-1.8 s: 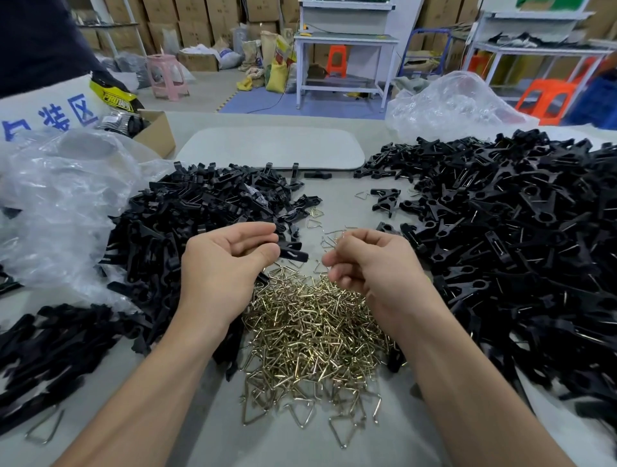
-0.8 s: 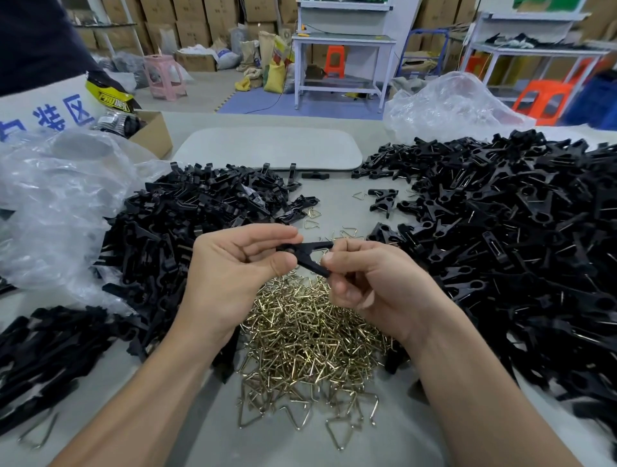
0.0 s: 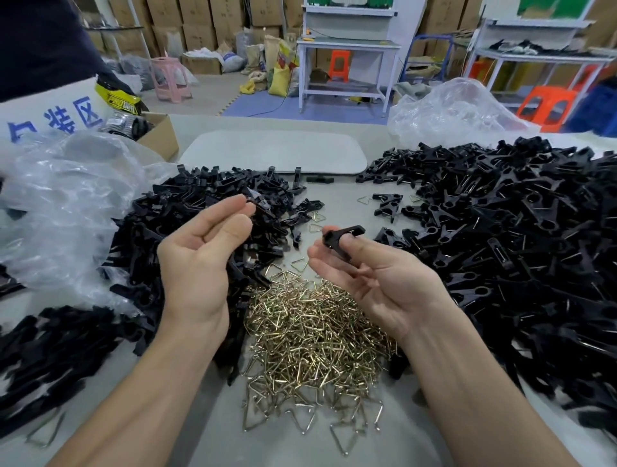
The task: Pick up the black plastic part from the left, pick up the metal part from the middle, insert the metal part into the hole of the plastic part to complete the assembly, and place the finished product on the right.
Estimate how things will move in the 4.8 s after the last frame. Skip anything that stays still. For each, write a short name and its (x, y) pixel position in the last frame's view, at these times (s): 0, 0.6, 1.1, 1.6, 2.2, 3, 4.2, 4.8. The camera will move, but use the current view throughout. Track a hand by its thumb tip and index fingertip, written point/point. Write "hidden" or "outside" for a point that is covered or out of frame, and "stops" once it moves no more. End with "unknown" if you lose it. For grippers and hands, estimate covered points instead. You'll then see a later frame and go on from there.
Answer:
black plastic clip: hidden (256, 257) (277, 254) (273, 256) (235, 240) (229, 241) (297, 251) (302, 266)
black plastic clip half: hidden hidden hidden hidden hidden (266, 269) (312, 258) (317, 273)
left hand: (247, 221)/(240, 201) (256, 260)/(259, 240) (279, 249)/(285, 225) (285, 259)/(288, 237) (253, 232)/(248, 219) (244, 230)/(238, 218) (305, 264)/(296, 238) (305, 265)/(306, 249)
right hand: (337, 252)/(318, 248) (327, 232)/(319, 226) (291, 280)/(274, 263) (303, 245)/(294, 251) (282, 269)/(259, 256) (268, 272)/(267, 258) (320, 255)/(315, 244) (302, 281)/(314, 269)

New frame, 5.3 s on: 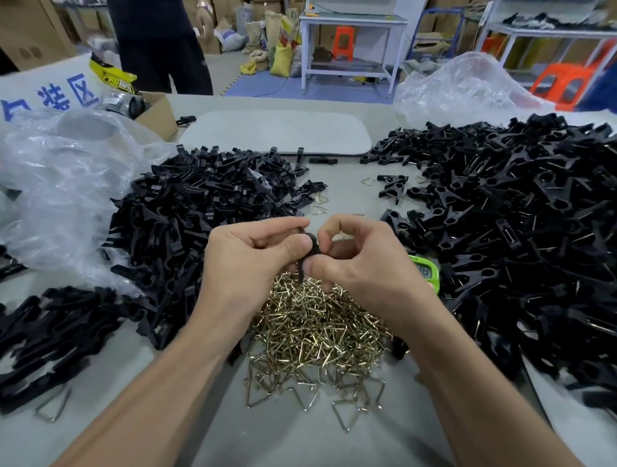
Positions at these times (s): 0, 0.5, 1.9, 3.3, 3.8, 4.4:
black plastic clip: (306, 250) (317, 253) (289, 225) (307, 228) (310, 229) (318, 239)
black plastic clip half: (314, 249) (325, 255) hidden hidden hidden hidden
left hand: (313, 243)/(310, 219) (318, 262)/(329, 225) (288, 231)/(285, 207) (304, 241)/(296, 207) (306, 244)/(299, 207) (310, 250)/(311, 221)
right hand: (302, 262)/(321, 256) (323, 277)/(329, 247) (334, 246)/(332, 238) (330, 242)/(340, 240) (332, 243)/(339, 241) (328, 258)/(310, 243)

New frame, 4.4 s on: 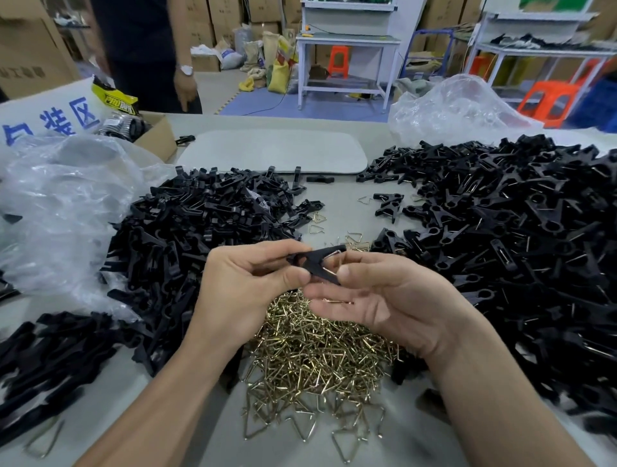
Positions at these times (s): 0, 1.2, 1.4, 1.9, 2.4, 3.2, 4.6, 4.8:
black plastic clip: (316, 262) (329, 255) (338, 264) (321, 276) (308, 260) (310, 267) (321, 265) (331, 280)
brass wire spring: hidden hidden hidden hidden hidden (350, 261) (334, 268) (345, 283)
left hand: (308, 274)/(309, 244) (264, 249)/(271, 216) (257, 249)/(267, 221) (313, 289)/(326, 252) (314, 274)/(306, 241) (320, 288)/(306, 256) (320, 275)/(317, 241) (330, 296)/(335, 256)
right hand: (326, 283)/(308, 266) (331, 257)/(305, 254) (334, 260)/(311, 255) (312, 269)/(297, 257) (358, 251)/(337, 259) (353, 258)/(349, 258) (336, 271)/(308, 269) (337, 283)/(287, 277)

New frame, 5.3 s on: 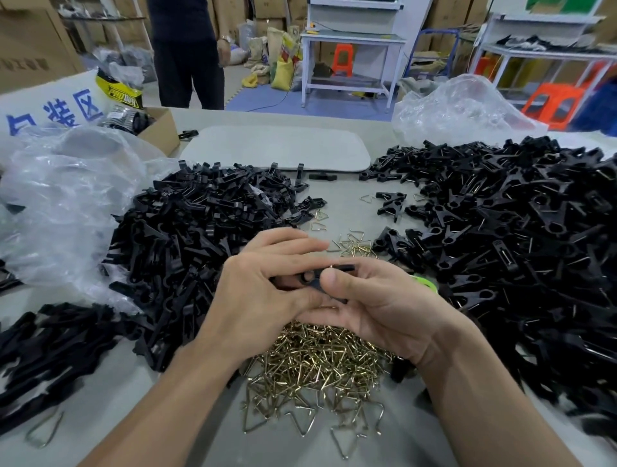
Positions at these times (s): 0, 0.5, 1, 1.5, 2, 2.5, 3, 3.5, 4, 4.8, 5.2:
black plastic clip: (323, 279) (325, 276) (347, 245) (523, 138) hidden hidden hidden hidden hidden hidden hidden
black plastic clip: hidden hidden hidden (244, 259) (257, 255) (249, 232) (286, 251) (293, 271) (300, 268) (282, 236) (267, 226)
black plastic clip half: hidden hidden hidden hidden hidden (281, 272) (318, 247) (313, 269) (307, 271) hidden hidden
left hand: (331, 298)/(338, 249) (339, 299)/(336, 253) (261, 235)/(260, 194) (259, 249)/(264, 238) (274, 256)/(265, 237) (259, 232)/(248, 213) (300, 263)/(290, 242) (300, 266)/(301, 252) (299, 263)/(305, 247) (278, 246)/(274, 222) (260, 231)/(249, 209)
right hand: (316, 274)/(283, 266) (328, 277)/(286, 274) (345, 251)/(321, 248) (516, 166)/(436, 154) (284, 278)/(281, 282) (298, 269)/(291, 268) (315, 276)/(323, 260) (303, 280)/(310, 274) (310, 277)/(309, 271) (336, 254)/(331, 250) (288, 269)/(292, 271)

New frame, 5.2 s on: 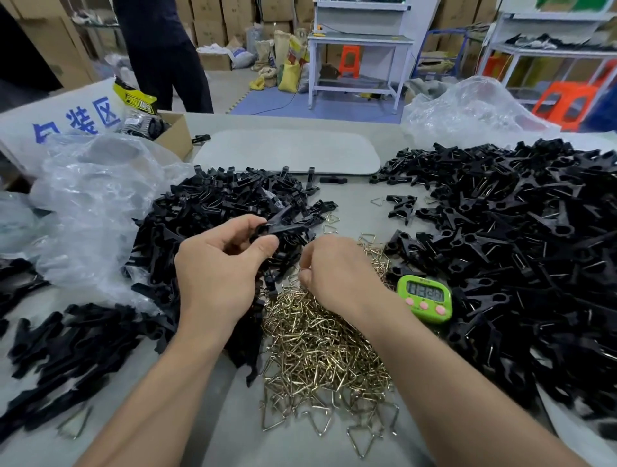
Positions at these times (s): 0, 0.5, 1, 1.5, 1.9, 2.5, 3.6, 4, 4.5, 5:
black plastic clip: (282, 229) (303, 242) (337, 267) (344, 266) (352, 257) hidden hidden hidden hidden hidden
brass wire spring: hidden (347, 253) (351, 265) (357, 268) hidden hidden hidden hidden hidden hidden
black plastic clip: hidden hidden hidden hidden hidden hidden (287, 266) (322, 264) (302, 268) (307, 255)
black plastic clip half: hidden hidden hidden hidden hidden hidden (347, 265) (363, 279) (345, 269) (346, 275)
left hand: (275, 234)/(266, 213) (300, 257)/(291, 230) (335, 286)/(331, 251) (339, 286)/(333, 246) (291, 259)/(300, 212) (256, 258)/(256, 254) (310, 263)/(309, 251) (324, 267)/(326, 251) (300, 254)/(310, 242) (306, 269)/(314, 237)
right hand: (301, 271)/(305, 273) (344, 261)/(344, 268) (353, 264)/(356, 268) (356, 262)/(311, 262) (352, 259)/(331, 261) (405, 168)/(374, 184) (362, 251)/(369, 235) (366, 267)/(354, 251) (350, 264)/(354, 260) (348, 252)/(350, 253)

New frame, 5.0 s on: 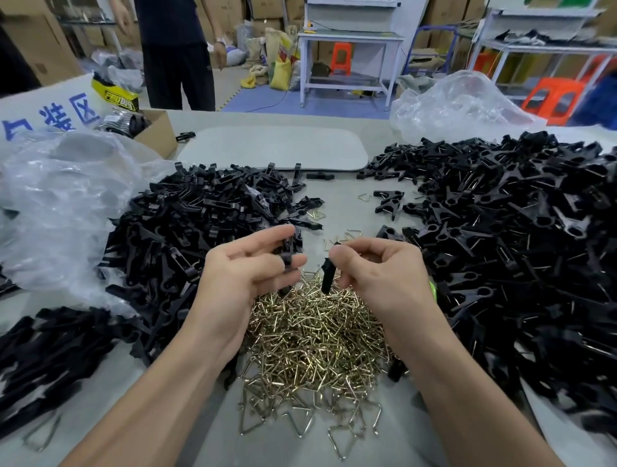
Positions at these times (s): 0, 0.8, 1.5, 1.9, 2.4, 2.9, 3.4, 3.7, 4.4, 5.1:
black plastic clip: (287, 252) (310, 271) (307, 270) (308, 270) (321, 288) (324, 293) (330, 288) (257, 213) (280, 235) (319, 275)
black plastic clip half: (329, 272) (324, 277) (315, 266) (315, 267) hidden hidden hidden hidden hidden hidden
brass wire spring: hidden hidden hidden hidden hidden hidden hidden hidden (325, 252) (334, 283)
left hand: (286, 267)/(295, 234) (303, 268)/(318, 254) (313, 270)/(308, 254) (312, 276)/(316, 256) (309, 289)/(336, 247) (315, 291)/(331, 240) (324, 288)/(340, 262) (262, 230)/(246, 213) (279, 250)/(271, 226) (306, 284)/(314, 250)
right hand: (330, 248)/(332, 249) (315, 261)/(320, 252) (310, 280)/(309, 257) (310, 277)/(307, 257) (330, 289)/(337, 226) (319, 288)/(323, 255) (317, 277)/(319, 242) (332, 248)/(320, 250) (326, 256)/(324, 248) (336, 292)/(344, 221)

